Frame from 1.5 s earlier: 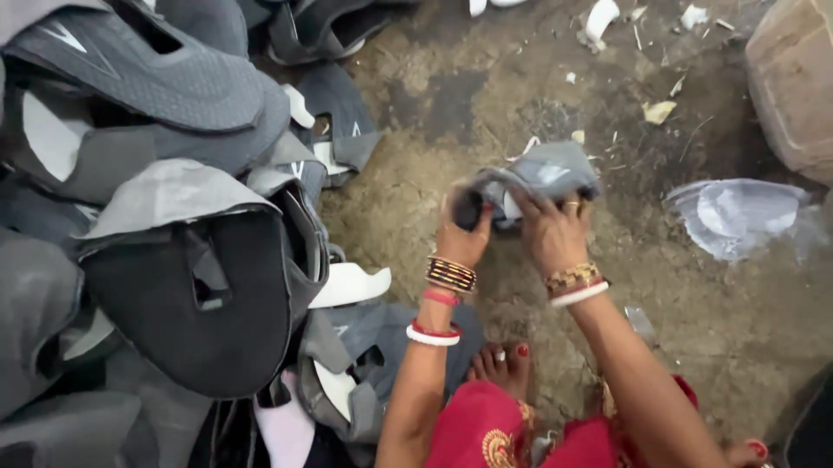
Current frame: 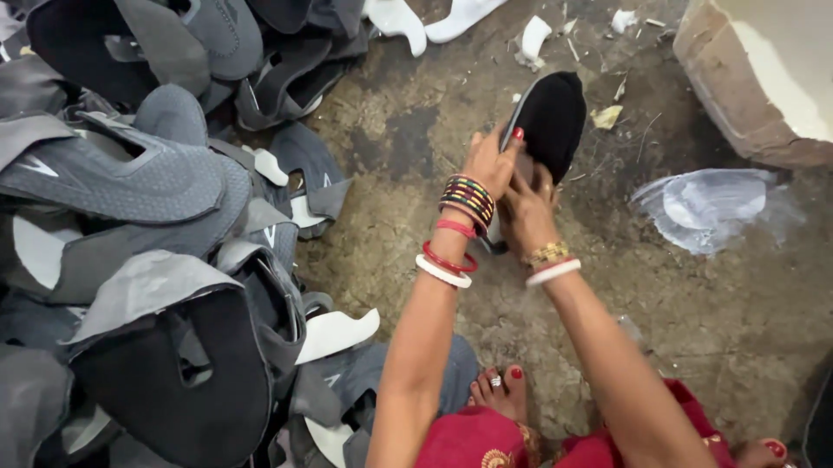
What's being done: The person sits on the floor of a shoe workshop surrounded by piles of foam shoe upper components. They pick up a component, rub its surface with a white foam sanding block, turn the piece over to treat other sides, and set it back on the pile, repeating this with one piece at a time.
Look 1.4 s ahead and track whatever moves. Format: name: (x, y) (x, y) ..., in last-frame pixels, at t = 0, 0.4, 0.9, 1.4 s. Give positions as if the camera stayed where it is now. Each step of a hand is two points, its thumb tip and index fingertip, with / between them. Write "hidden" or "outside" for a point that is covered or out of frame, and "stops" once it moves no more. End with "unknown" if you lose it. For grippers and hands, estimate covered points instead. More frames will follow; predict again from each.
grey shoe upper with black lining: (540, 137) (539, 155) (494, 237) (477, 222)
left hand: (518, 138)/(510, 124) (513, 168)/(504, 150) (465, 249)/(463, 221) (429, 239)/(420, 231)
right hand: (502, 207)/(492, 185) (504, 261)/(491, 229) (486, 292)/(471, 254) (744, 219)/(693, 153)

